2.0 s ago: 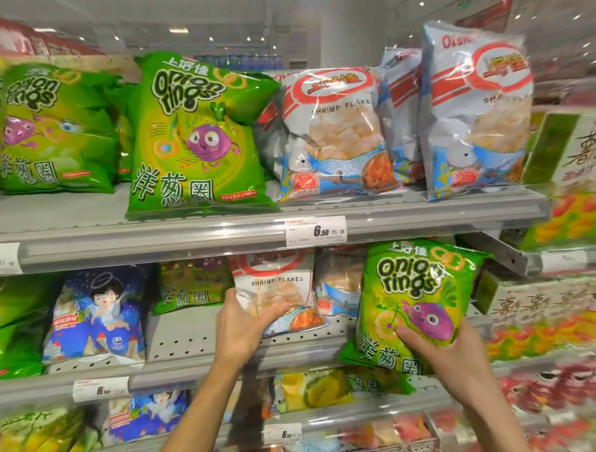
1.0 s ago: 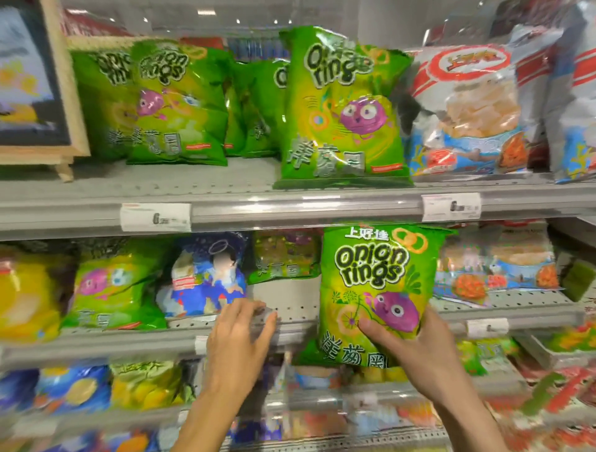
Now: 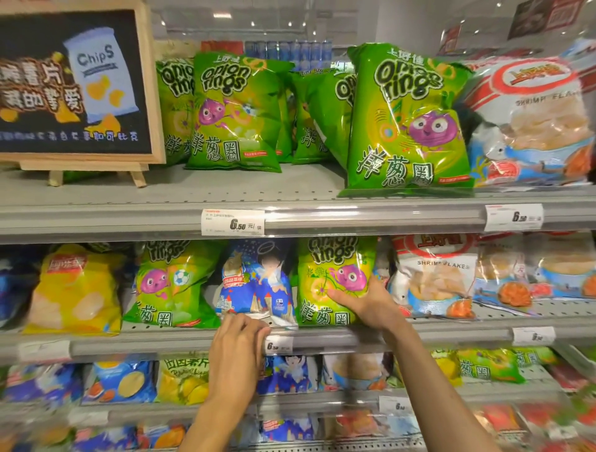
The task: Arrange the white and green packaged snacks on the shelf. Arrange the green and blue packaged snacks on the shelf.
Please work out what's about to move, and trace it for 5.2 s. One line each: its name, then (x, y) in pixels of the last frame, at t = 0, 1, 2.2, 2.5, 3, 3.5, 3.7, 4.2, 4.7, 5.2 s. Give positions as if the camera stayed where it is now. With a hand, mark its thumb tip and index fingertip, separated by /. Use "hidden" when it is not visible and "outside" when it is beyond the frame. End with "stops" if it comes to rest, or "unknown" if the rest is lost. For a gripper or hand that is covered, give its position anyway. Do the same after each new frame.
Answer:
blue Lonely God snack bag: (256, 282) (256, 282) (267, 283) (303, 297) (320, 310) (219, 311) (176, 306) (162, 282) (163, 284) (132, 282)
green onion rings bag with football: (172, 284) (172, 284) (173, 279) (221, 281) (252, 280) (266, 279) (272, 279) stops
left hand: (268, 331)/(266, 331) (155, 297)/(136, 284) (163, 292)/(156, 276) (213, 295)/(199, 274) (248, 298)/(237, 276) (146, 299)/(156, 297) (78, 321)/(83, 318) (39, 337)/(25, 340) (30, 331)/(16, 342) (29, 344)/(22, 337)
right hand: (327, 294)/(346, 281) (254, 295)/(285, 271) (250, 287)/(291, 272) (288, 315)/(312, 302) (309, 347)/(329, 334) (201, 346)/(232, 319) (154, 334)/(193, 310) (145, 290)/(174, 279) (146, 296)/(175, 282) (124, 298)/(151, 279)

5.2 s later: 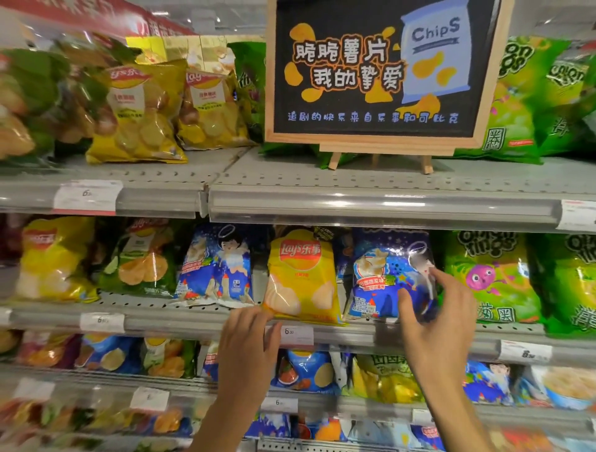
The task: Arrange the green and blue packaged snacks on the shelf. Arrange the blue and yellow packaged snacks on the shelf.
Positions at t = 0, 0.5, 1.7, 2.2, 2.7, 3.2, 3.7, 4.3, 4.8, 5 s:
yellow Lay's chips bag: (302, 277) (301, 275) (353, 292) (373, 303) (318, 307) (199, 277) (211, 274) (204, 270) (180, 268) (180, 268)
blue Lonely God snack bag: (217, 267) (217, 267) (259, 268) (292, 273) (269, 269) (290, 272) stops
left hand: (281, 329)/(273, 321) (196, 286)/(179, 269) (256, 285)/(240, 260) (298, 291)/(278, 265) (280, 285)/(264, 259) (149, 311)/(144, 306) (144, 313)/(139, 312) (137, 306)/(133, 308) (19, 265)/(11, 264) (3, 261)/(5, 253)
right hand: (404, 291)/(430, 273) (283, 283)/(324, 262) (338, 297)/(372, 278) (355, 314)/(395, 294) (299, 319)/(340, 294) (185, 284)/(221, 259) (196, 277)/(236, 259) (195, 284)/(244, 262) (135, 260)/(163, 248) (127, 259)/(171, 245)

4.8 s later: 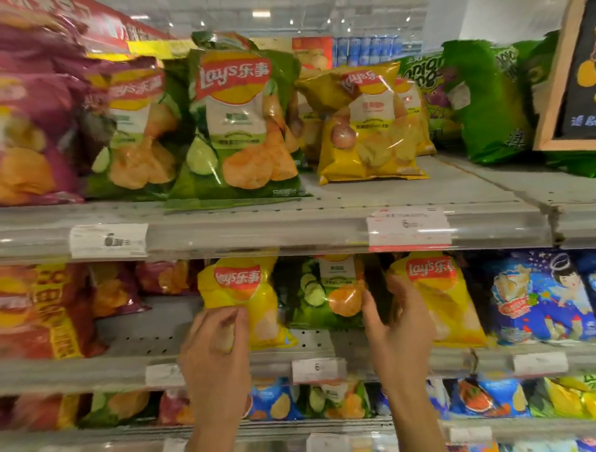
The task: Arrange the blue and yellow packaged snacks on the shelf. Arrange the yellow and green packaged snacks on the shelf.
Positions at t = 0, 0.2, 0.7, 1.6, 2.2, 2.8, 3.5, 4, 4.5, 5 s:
yellow Lay's chips bag: (244, 300) (244, 300) (247, 303) (271, 298) (339, 299) (328, 294) stops
green cucumber Lay's bag: (331, 292) (331, 292) (329, 293) (379, 307) (519, 348) (420, 327) (228, 291) (232, 300) (240, 297) (240, 297)
left hand: (243, 312)/(245, 312) (219, 308)/(207, 297) (255, 309)/(232, 284) (279, 299)/(247, 272) (347, 304)/(314, 278) (291, 314)/(276, 309) (182, 357)/(168, 363) (183, 359)/(168, 363) (84, 360)/(85, 360) outside
right hand: (366, 293)/(389, 276) (335, 292)/(372, 270) (315, 290)/(343, 274) (363, 319)/(396, 292) (485, 378)/(537, 352) (406, 370)/(437, 324) (206, 301)/(256, 267) (204, 319)/(265, 286) (212, 332)/(242, 317) (91, 340)/(127, 315)

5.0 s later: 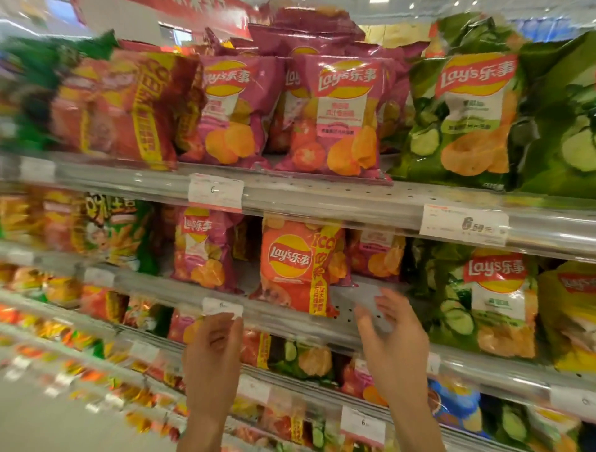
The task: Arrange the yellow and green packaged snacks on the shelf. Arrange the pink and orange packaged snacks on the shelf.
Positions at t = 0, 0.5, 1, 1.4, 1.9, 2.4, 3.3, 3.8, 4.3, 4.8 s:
pink Lay's chips bag: (205, 249) (205, 249) (206, 249) (216, 252) (233, 251) (321, 266) (333, 272) stops
orange Lay's chips bag: (298, 266) (298, 266) (289, 265) (290, 267) (326, 276) (409, 342) (287, 317) (192, 257) (212, 247) (198, 245)
left hand: (238, 318)/(237, 318) (187, 266)/(177, 258) (202, 255)/(191, 234) (214, 261)/(206, 239) (233, 258)/(219, 232) (325, 284)/(298, 248) (230, 294)/(220, 279) (167, 286)/(169, 284) (173, 288)/(172, 285) (162, 287)/(165, 279)
right hand: (358, 307)/(377, 291) (278, 278)/(336, 257) (263, 269)/(330, 244) (272, 271)/(308, 257) (303, 275)/(352, 266) (369, 350)/(421, 348) (252, 337)/(320, 317) (174, 265)/(216, 256) (197, 249)/(235, 239) (182, 255)/(237, 250)

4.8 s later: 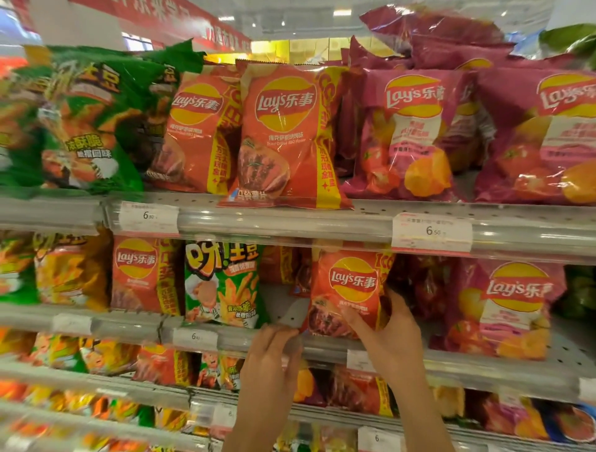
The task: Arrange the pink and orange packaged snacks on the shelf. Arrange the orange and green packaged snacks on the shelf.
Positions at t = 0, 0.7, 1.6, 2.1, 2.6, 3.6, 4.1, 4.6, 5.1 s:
orange Lay's chips bag: (347, 291) (360, 292) stops
orange Lay's chips bag: (146, 275) (146, 275) (146, 275) (144, 272) (145, 270) (200, 277) stops
green potato sticks bag: (225, 282) (225, 282) (225, 282) (217, 281) (221, 281) (220, 332) (82, 325) (68, 279) (118, 268)
left hand: (300, 346)/(302, 336) (183, 359)/(181, 352) (113, 279)/(102, 264) (146, 287)/(139, 253) (149, 283)/(139, 256) (199, 308)/(197, 268) (74, 311)/(76, 304) (42, 313)/(32, 312) (43, 305)/(34, 311)
right hand: (342, 308)/(375, 289) (273, 349)/(302, 336) (194, 308)/(260, 292) (182, 289)/(251, 257) (206, 282)/(244, 268) (200, 357)/(266, 322) (77, 351)/(139, 322) (83, 289)/(129, 273) (120, 265)/(193, 250)

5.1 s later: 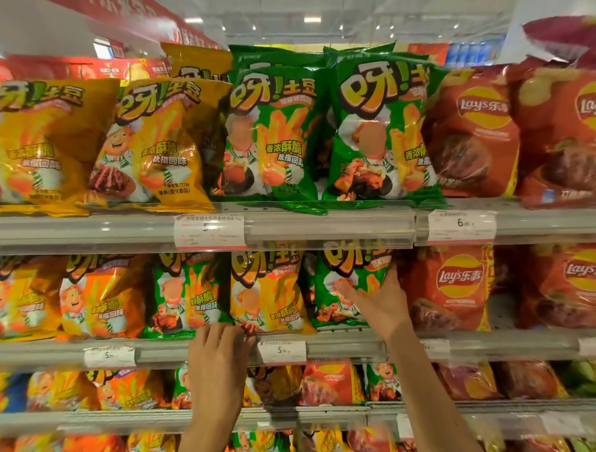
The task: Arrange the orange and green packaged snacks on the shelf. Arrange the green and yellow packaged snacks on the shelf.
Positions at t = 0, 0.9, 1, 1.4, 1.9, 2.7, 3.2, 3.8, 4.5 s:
green potato sticks bag: (188, 294) (188, 294) (188, 294) (188, 294) (189, 289) (191, 291) (184, 292) (239, 288) (280, 286)
yellow potato sticks bag: (270, 291) (270, 291) (270, 291) (270, 291) (261, 288) (265, 287) (276, 306) (326, 338) (397, 347)
left hand: (252, 335)/(241, 344) (227, 347)/(222, 340) (210, 346)/(206, 339) (159, 318)/(146, 303) (188, 301)/(172, 282) (185, 303)/(180, 286) (175, 303)/(174, 283) (240, 306)/(211, 276) (291, 307)/(268, 277)
right hand: (335, 281)/(384, 259) (348, 320)/(389, 298) (352, 325)/(390, 306) (281, 318)/(309, 308) (239, 294)/(270, 277) (235, 292)/(274, 278) (250, 318)/(281, 306) (290, 377)/(334, 340) (360, 388)/(427, 343)

